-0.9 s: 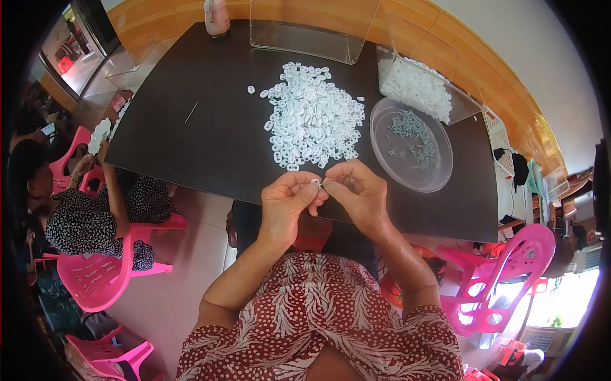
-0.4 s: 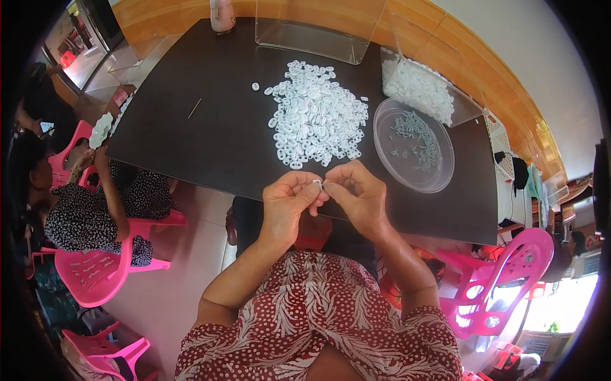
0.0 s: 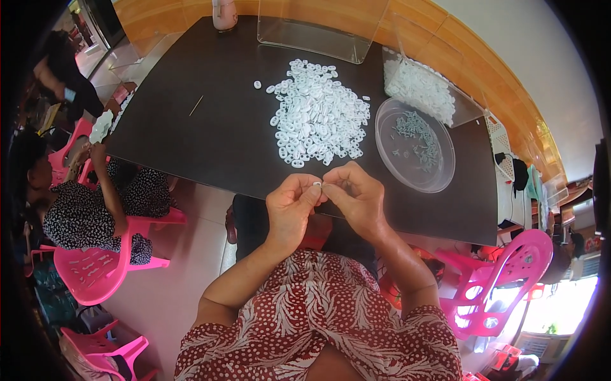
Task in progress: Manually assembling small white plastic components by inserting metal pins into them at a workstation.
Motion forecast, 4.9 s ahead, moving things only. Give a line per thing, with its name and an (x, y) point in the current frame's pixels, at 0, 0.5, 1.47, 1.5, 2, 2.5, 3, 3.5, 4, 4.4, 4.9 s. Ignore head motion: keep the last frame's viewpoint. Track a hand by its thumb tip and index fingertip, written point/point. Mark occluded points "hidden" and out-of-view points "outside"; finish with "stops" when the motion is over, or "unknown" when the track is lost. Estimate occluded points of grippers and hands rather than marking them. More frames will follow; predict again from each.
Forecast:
white oval plastic piece: (317, 184) (308, 189) (283, 176) (283, 176) (296, 175) (298, 178) (300, 180) (301, 179) (301, 181) (301, 180) (304, 175)
white oval plastic piece: hidden hidden (296, 178) (296, 178) (312, 167) (309, 171) stops
small metal pin: (322, 185) (313, 190) (307, 180) (307, 179) (304, 174) (304, 178) hidden hidden hidden hidden hidden
left hand: (318, 186)/(321, 183) (308, 189)/(311, 187) (282, 176)/(286, 175) (282, 176)/(286, 175) (295, 176)/(299, 169) (300, 181)/(301, 172) (303, 182)/(304, 174) (302, 182)/(304, 172) (304, 185)/(304, 170) (303, 184)/(303, 169) (299, 179)/(304, 165)
right hand: (325, 188)/(328, 181) (319, 189)/(320, 185) (305, 178)/(305, 175) (306, 179)/(307, 175) (318, 172)/(315, 160) (316, 175)/(312, 166) (313, 177)/(310, 168) (314, 179)/(311, 170) (313, 180)/(310, 174) (312, 182)/(308, 174) (311, 189)/(310, 168)

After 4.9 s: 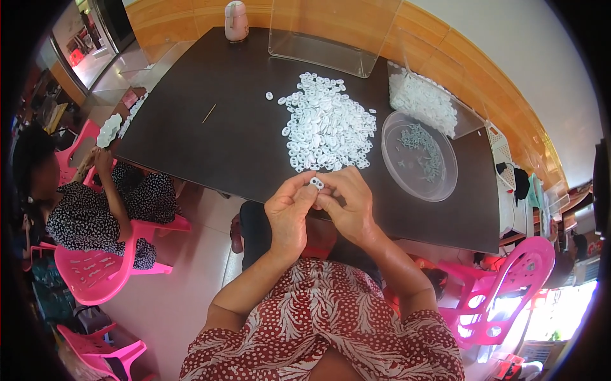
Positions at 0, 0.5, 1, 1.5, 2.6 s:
white oval plastic piece: (315, 184) (317, 190) (314, 190) (325, 184) (389, 135)
white oval plastic piece: (317, 183) (318, 189) (314, 189) (325, 184) (389, 135)
right hand: (321, 197)/(321, 177) (321, 198)/(321, 178) (316, 199)/(318, 180) (329, 188)/(326, 179) (394, 139)/(396, 131)

